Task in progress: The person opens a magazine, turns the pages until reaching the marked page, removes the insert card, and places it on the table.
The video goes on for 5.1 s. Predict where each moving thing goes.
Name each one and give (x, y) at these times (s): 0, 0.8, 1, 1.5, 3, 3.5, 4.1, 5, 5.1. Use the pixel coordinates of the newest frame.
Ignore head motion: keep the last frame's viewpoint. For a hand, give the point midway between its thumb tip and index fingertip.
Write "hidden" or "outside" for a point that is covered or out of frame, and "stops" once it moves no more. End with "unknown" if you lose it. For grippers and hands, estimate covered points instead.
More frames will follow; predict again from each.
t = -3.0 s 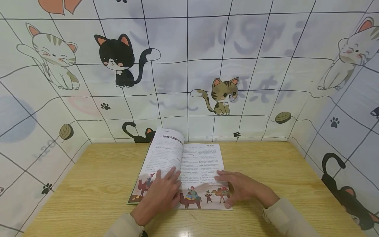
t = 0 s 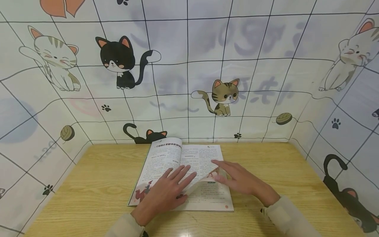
left hand: (194, 185) (187, 189) (186, 191) (183, 192) (181, 190) (180, 190) (184, 191) stops
right hand: (216, 169) (222, 189) (223, 192) (223, 193) (223, 192) (223, 191) (221, 189) (215, 177) (214, 175)

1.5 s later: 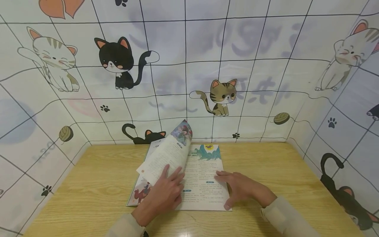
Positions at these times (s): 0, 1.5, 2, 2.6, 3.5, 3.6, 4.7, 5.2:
left hand: (182, 191) (180, 189) (179, 189) (183, 191) (185, 192) (184, 192) (192, 187) (183, 192)
right hand: (221, 192) (222, 191) (222, 190) (220, 189) (213, 176) (213, 175) (219, 174) (220, 193)

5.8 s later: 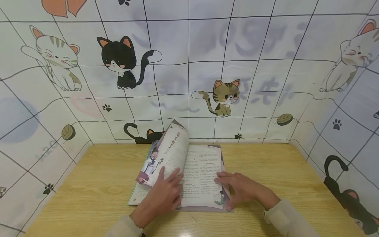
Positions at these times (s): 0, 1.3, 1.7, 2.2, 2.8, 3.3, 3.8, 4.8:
left hand: (181, 192) (180, 192) (181, 192) (184, 192) (190, 196) (189, 189) (195, 187) (187, 190)
right hand: (222, 194) (222, 194) (222, 194) (221, 192) (217, 181) (216, 174) (222, 169) (222, 193)

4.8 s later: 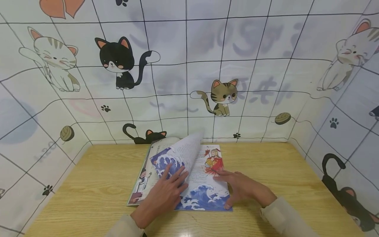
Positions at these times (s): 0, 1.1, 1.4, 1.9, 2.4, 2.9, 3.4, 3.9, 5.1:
left hand: (187, 190) (180, 190) (181, 189) (181, 189) (187, 194) (187, 196) (193, 185) (192, 187) (181, 190)
right hand: (221, 192) (221, 192) (221, 192) (221, 191) (220, 189) (215, 181) (213, 170) (217, 168) (220, 184)

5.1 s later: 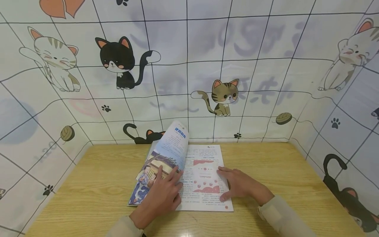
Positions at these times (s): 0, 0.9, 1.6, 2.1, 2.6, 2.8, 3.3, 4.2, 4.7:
pink and white card: (206, 176) (206, 176) (206, 176) (206, 176) (205, 175) (206, 175) (206, 174) (211, 173) (227, 175)
right hand: (221, 185) (221, 184) (215, 170) (209, 168) (207, 168) (207, 169) (211, 170) (223, 163) (238, 162)

